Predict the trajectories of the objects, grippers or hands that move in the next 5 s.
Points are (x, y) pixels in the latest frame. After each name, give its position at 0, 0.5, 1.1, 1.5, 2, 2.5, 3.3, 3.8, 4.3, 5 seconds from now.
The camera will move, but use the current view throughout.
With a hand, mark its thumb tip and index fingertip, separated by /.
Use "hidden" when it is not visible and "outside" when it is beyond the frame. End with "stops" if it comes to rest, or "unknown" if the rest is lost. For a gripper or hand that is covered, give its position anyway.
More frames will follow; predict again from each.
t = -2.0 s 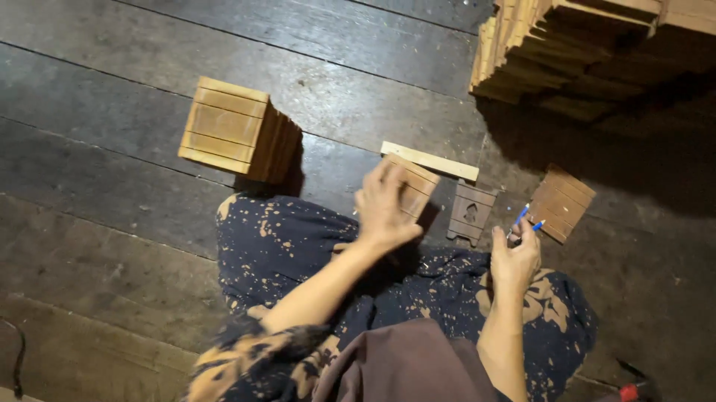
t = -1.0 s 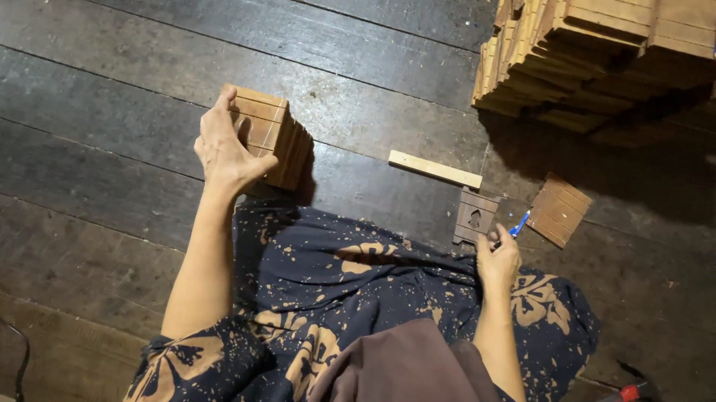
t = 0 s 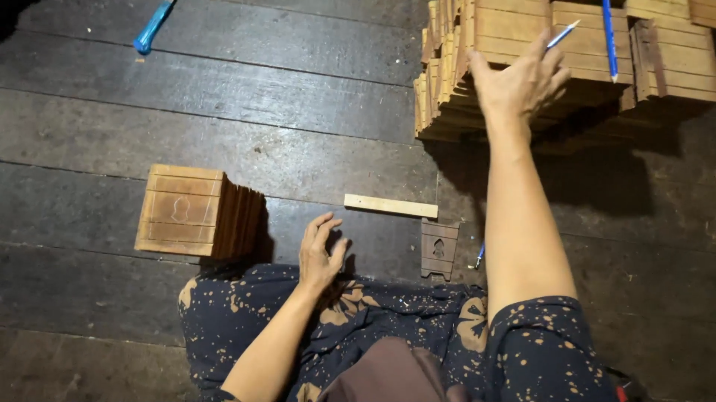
grooved light wooden panel: (510, 36) (524, 44) (400, 242) (388, 240) stops
dark wooden template with cutout: (439, 249) (439, 249) (439, 249) (439, 249) (439, 245) (399, 244) (390, 238) stops
blue pencil: (558, 38) (585, 80) (442, 259) (437, 252) (466, 252) (427, 247) (419, 249) (429, 240) (420, 238) (413, 243)
left hand: (343, 239)/(340, 222) (342, 237)/(338, 221) (371, 250)/(374, 231) (370, 257)/(363, 233) (377, 272)/(373, 237) (373, 272)/(371, 234) (377, 272)/(375, 238) (385, 271)/(379, 234) (384, 266)/(379, 233) (382, 264)/(379, 233)
right hand: (471, 52)/(550, 29) (524, 60)/(550, 79) (385, 267)/(423, 253) (397, 264)/(425, 245) (418, 268)/(459, 247) (380, 269)/(414, 241) (396, 268)/(407, 248) (430, 247)/(437, 236) (422, 243)/(420, 238) (417, 249)/(413, 253)

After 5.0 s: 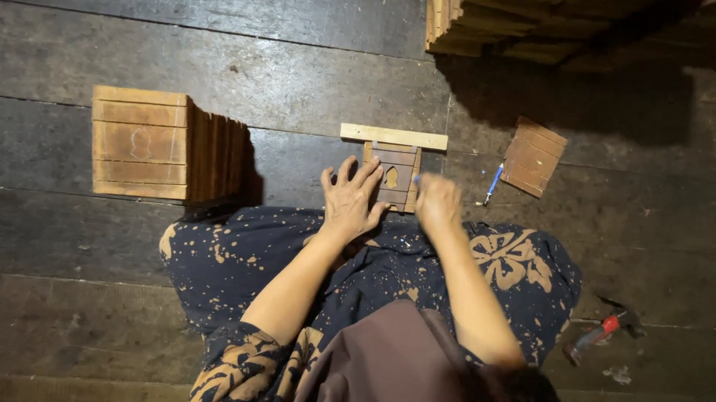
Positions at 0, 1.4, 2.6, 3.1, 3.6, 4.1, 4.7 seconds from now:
blue pencil: (417, 181) (407, 224) hidden hidden hidden hidden (388, 147)
left hand: (383, 205)/(380, 170) (383, 207)/(379, 171) (389, 145)/(394, 89) (386, 136)/(391, 82) (388, 140)/(393, 84) (387, 157)/(382, 88) (384, 161)/(361, 104)
right hand: (422, 187)/(417, 192) (410, 231)/(407, 230) (373, 169)/(375, 169) (368, 191)/(369, 180) (375, 180)/(372, 185) (367, 236)/(374, 235) (394, 148)/(387, 142)

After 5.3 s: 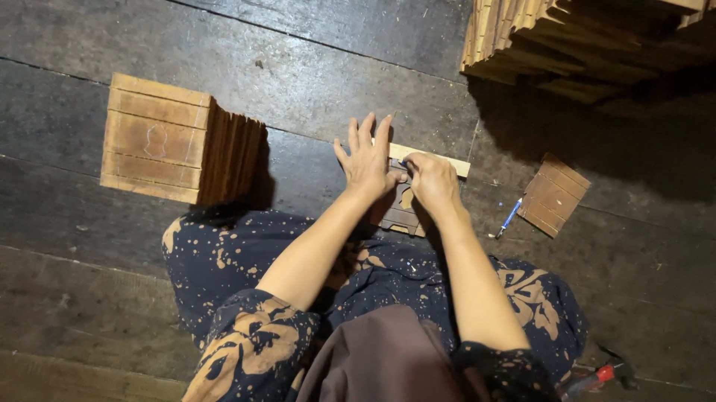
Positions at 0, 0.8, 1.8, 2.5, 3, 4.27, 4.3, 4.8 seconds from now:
blue pencil: (405, 165) hidden (412, 196) (411, 196) (405, 208) hidden hidden hidden
right hand: (412, 164)/(403, 163) (419, 171)/(418, 175) (414, 205)/(415, 196) (416, 206)/(413, 197) (414, 219)/(406, 209) (413, 210)/(409, 195) (413, 210)/(410, 194) (406, 210)/(408, 196)

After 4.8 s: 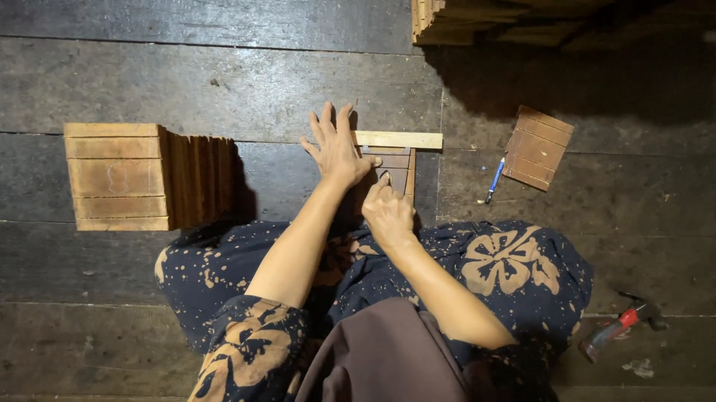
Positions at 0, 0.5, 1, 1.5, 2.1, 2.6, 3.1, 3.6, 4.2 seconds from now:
blue pencil: hidden hidden hidden hidden hidden hidden (392, 229) (381, 222) (378, 224)
left hand: (378, 163)/(349, 107) (379, 162)/(349, 108) (378, 161)/(349, 108) (378, 163)/(348, 107) (375, 164)/(347, 107) (373, 164)/(347, 106) (374, 175)/(375, 163) (378, 193)/(377, 163) (376, 194)/(378, 162)
right hand: (385, 193)/(384, 180) (381, 193)/(385, 182) (380, 201)/(381, 194) (374, 193)/(372, 197) (393, 179)/(397, 182) (385, 177)/(382, 175) (391, 234)/(389, 224) (380, 225)/(380, 220) (378, 226)/(379, 224)

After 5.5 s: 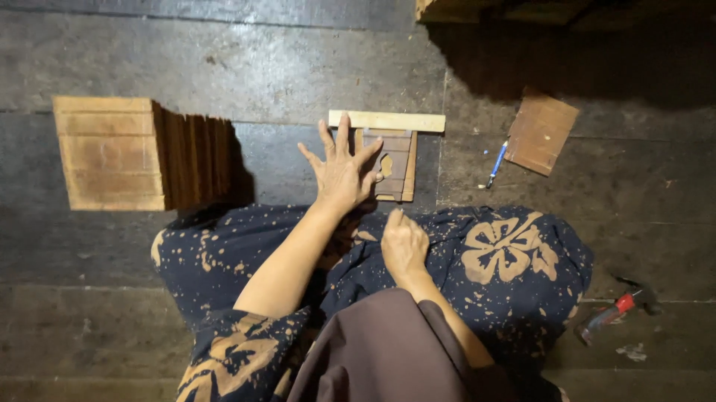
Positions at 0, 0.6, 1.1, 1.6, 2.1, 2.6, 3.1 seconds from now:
dark wooden template with cutout: (387, 165) (386, 164) (386, 166) (384, 166) (383, 162) (385, 162) (456, 173)
left hand: (376, 176)/(379, 144) (372, 176)/(375, 145) (374, 177)/(373, 145) (377, 178)/(373, 144) (351, 195)/(344, 162) (357, 176)/(351, 153) (352, 177)/(349, 155)
right hand: (397, 221)/(399, 216) (381, 174)/(378, 167) (396, 186)/(397, 162) (456, 171)/(452, 169) (399, 193)/(406, 171) (375, 200)/(380, 168) (431, 198)/(457, 175)

